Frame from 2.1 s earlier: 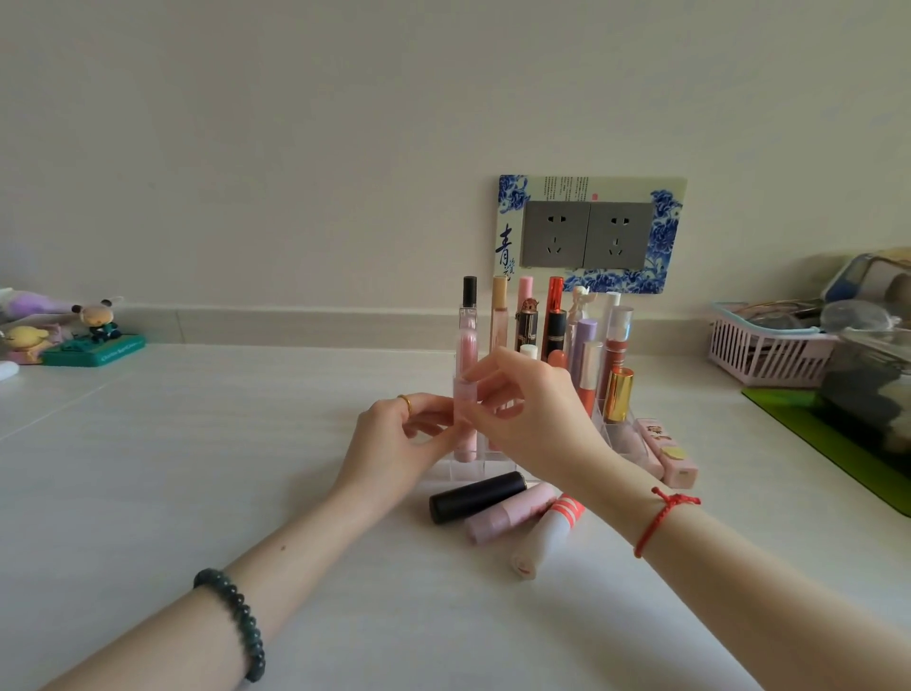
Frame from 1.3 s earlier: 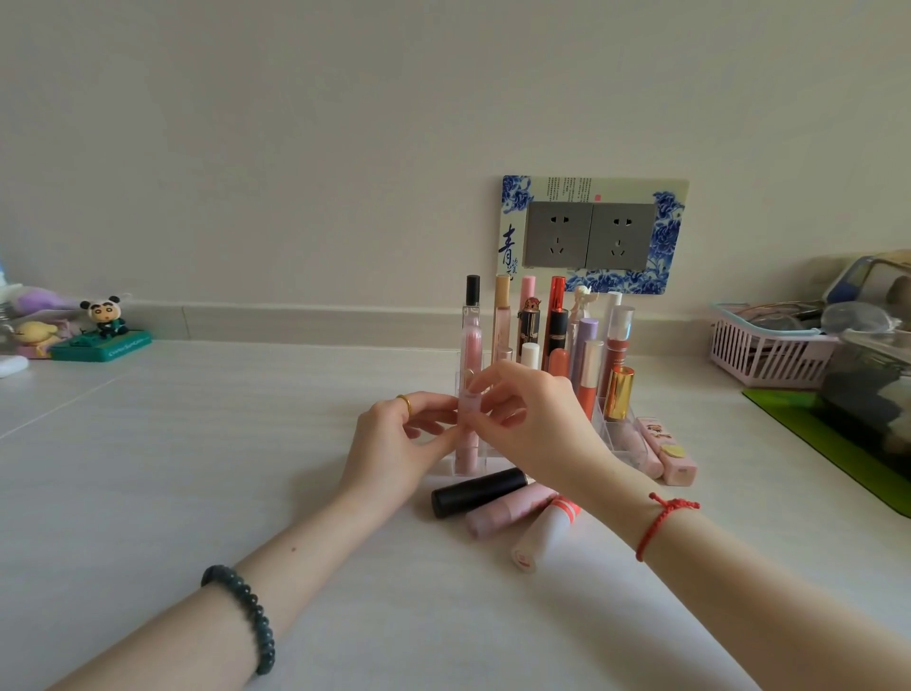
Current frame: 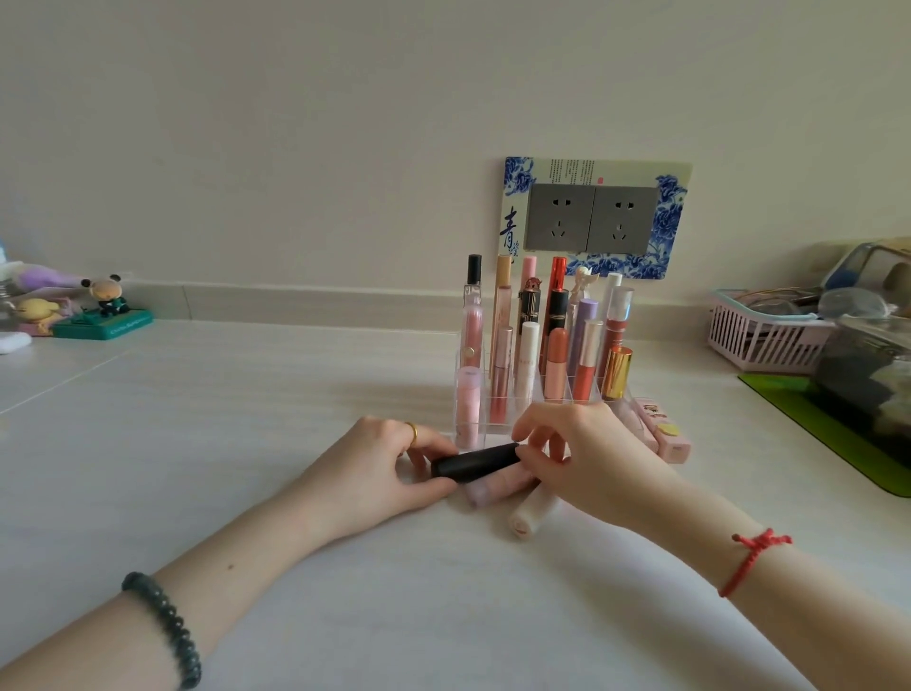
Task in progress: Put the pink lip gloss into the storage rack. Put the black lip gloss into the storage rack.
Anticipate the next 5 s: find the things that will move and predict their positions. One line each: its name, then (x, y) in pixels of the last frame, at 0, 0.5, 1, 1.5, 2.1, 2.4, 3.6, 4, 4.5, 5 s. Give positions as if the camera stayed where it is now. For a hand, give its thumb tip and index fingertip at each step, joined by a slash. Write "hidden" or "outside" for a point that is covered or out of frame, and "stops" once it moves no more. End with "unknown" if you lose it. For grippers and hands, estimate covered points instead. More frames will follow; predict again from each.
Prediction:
black lip gloss: (477, 462) (500, 415) (515, 368) (504, 398) (503, 408) (511, 401) stops
pink frosted lip gloss: (501, 484) (501, 484) (501, 484) (501, 484) (501, 484) (501, 484) (519, 437) (557, 352) (536, 387) (531, 408)
left hand: (453, 483)/(471, 462) (482, 420)/(487, 385) (465, 340)/(459, 318) (474, 439)/(455, 397) (465, 434)/(456, 395) (470, 434)/(453, 395) (469, 432)/(461, 407) stops
right hand: (515, 439)/(502, 432) (491, 428)/(477, 388) (506, 366)/(512, 335) (496, 390)/(504, 364) (496, 395)/(505, 360) (500, 397)/(499, 368) (499, 434)/(452, 406) (548, 342)/(545, 302) (531, 371)/(529, 338) (526, 386)/(524, 356)

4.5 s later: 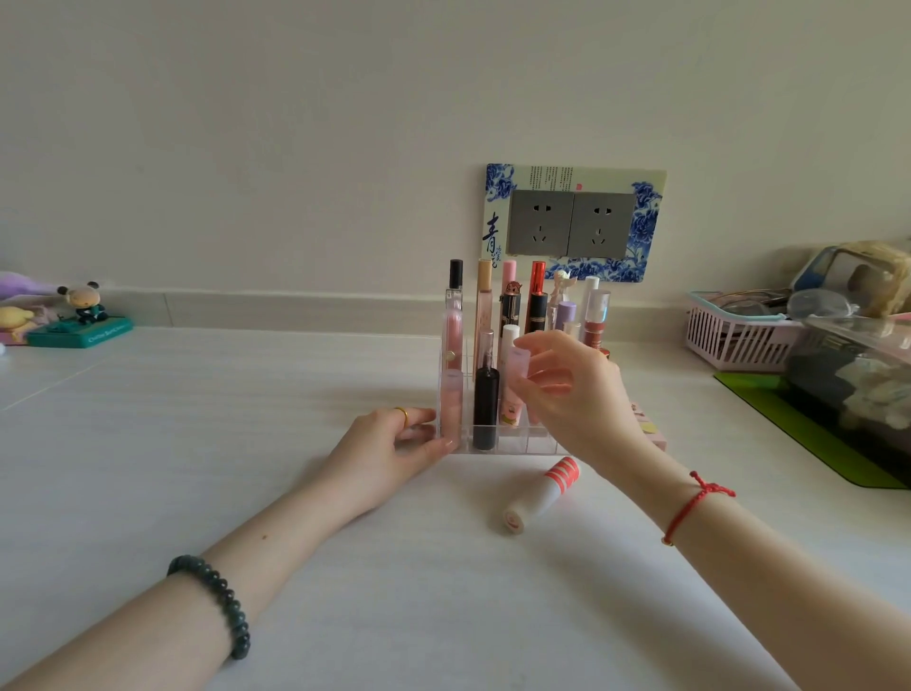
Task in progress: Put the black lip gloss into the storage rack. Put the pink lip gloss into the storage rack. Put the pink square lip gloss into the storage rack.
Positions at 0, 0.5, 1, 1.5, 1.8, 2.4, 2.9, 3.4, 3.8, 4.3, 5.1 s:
pink frosted lip gloss: (515, 388) (510, 408) (512, 408) (527, 399) stops
white lip gloss with coral stripes: (542, 494) (542, 494) (542, 494) (542, 494) (558, 491) (573, 380) (556, 378) (551, 396) (547, 405) stops
left hand: (452, 437)/(446, 411) (453, 439)/(444, 407) (455, 440)/(441, 406) (545, 504)/(527, 442) (552, 523)/(550, 467) (533, 428)/(545, 391) (544, 436)/(544, 382) (545, 443)/(547, 394) (545, 444)/(547, 396) (545, 438)/(560, 390) (659, 435)/(661, 414)
right hand: (512, 373)/(510, 341) (507, 387)/(505, 358) (510, 384)/(510, 358) (557, 447)/(542, 412) (551, 492)/(525, 448) (546, 381)/(553, 376) (540, 386)/(550, 359) (542, 392)/(548, 378) (538, 389)/(539, 387) (577, 367)/(571, 350) (633, 398)/(618, 392)

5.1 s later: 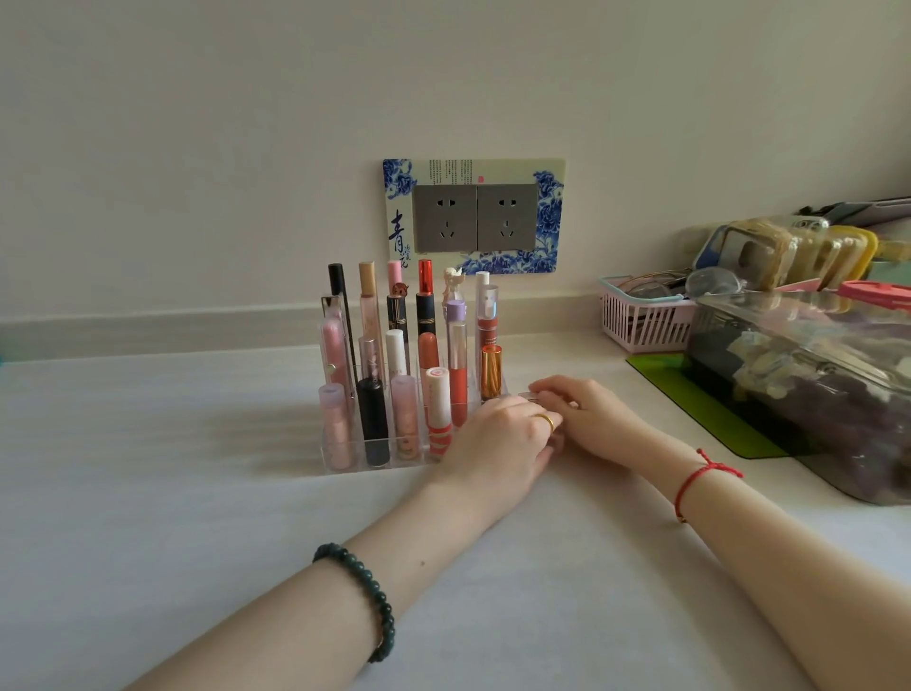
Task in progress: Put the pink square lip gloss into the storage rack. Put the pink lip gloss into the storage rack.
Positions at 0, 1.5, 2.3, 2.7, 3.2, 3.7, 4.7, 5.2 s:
pink square lip gloss: hidden (473, 376) (468, 413) stops
pale pink frosted lip gloss: hidden (515, 431) (515, 431) (515, 431) (515, 431) (524, 427) (501, 363) (494, 393)
left hand: (554, 429)/(559, 407) (349, 457)/(311, 371) (347, 452)/(332, 403) stops
right hand: (537, 392)/(526, 387) (469, 360)/(459, 326) (470, 394)/(455, 360) (479, 387)/(466, 365) (528, 379)/(525, 362) (504, 396)/(511, 389) (502, 343)/(504, 310) (492, 377)/(488, 349)

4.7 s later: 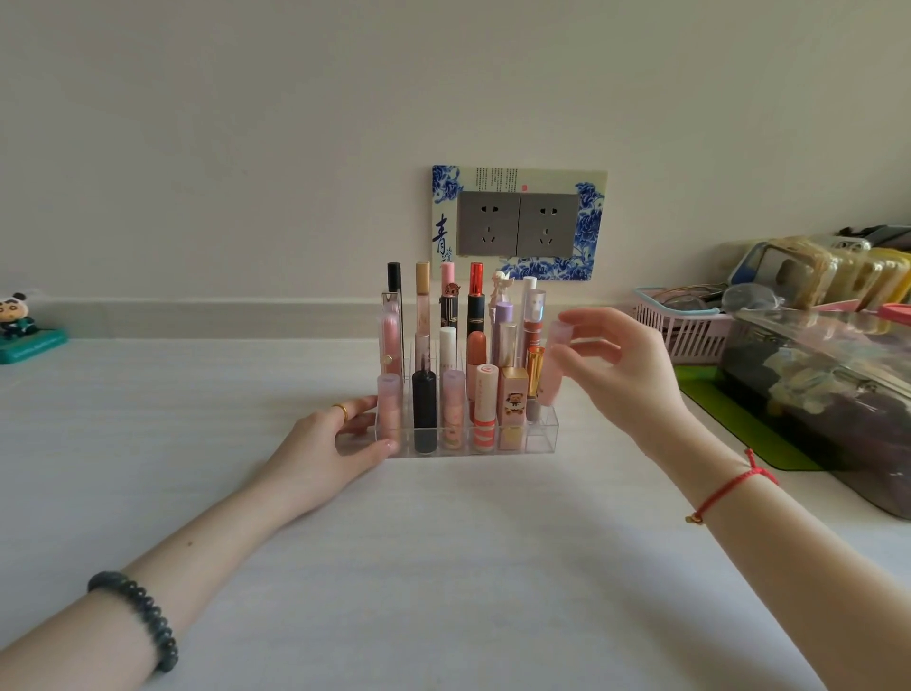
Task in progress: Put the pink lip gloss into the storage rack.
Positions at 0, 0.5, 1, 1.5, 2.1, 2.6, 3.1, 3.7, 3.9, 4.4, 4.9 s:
pale pink frosted lip gloss: (554, 363) (541, 391) (541, 410) stops
right hand: (551, 345)/(555, 313) (538, 377)/(535, 350) (532, 385)/(536, 366) (534, 381)/(538, 364) (537, 340)/(535, 332) (534, 352)/(529, 345) (503, 327)/(502, 314) (503, 326)/(498, 316) (503, 327)/(500, 315) (497, 305)/(488, 290) (456, 331)/(453, 320)

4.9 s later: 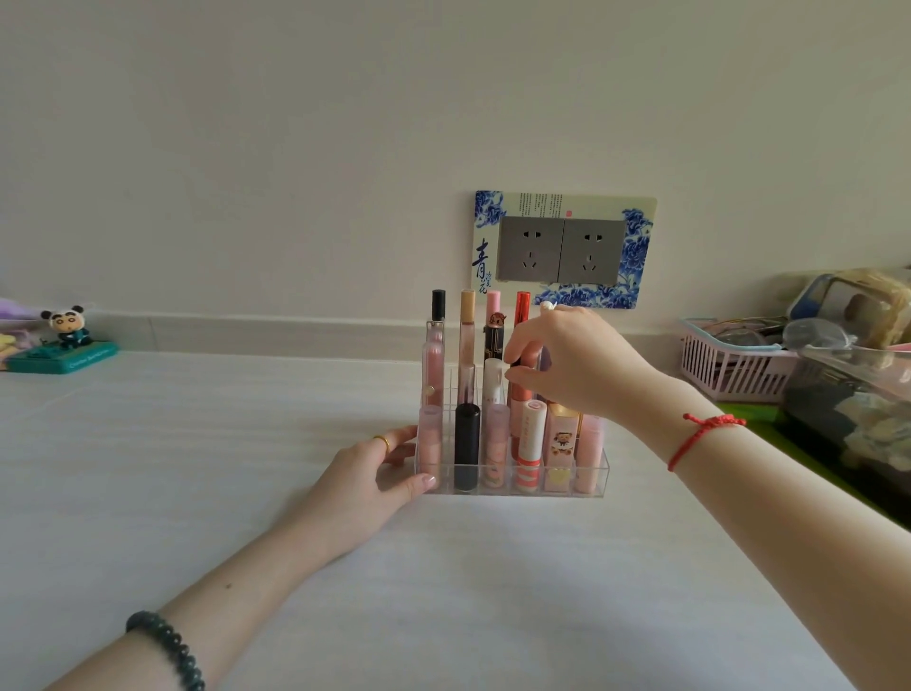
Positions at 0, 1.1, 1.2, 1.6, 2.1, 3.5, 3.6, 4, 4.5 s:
right hand: (502, 364)/(498, 351) (511, 365)/(507, 355) (520, 350)/(516, 346) (540, 302)/(535, 297) (511, 369)/(506, 365) (523, 357)/(514, 353) (535, 330)/(528, 328) (536, 303)/(541, 294) (527, 316)/(532, 310)

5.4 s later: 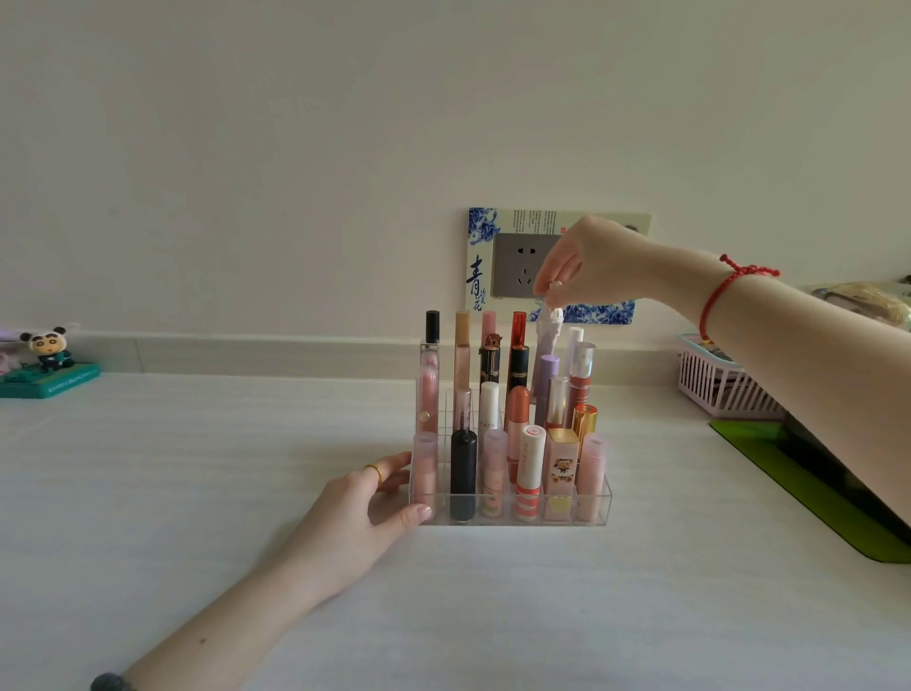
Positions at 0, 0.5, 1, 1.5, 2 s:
lip gloss with ornate cream cap: (549, 321) (546, 345) stops
right hand: (544, 296)/(526, 296) (538, 337)/(525, 319) (528, 325)/(520, 307) (542, 312)/(538, 305) (571, 336)/(571, 324)

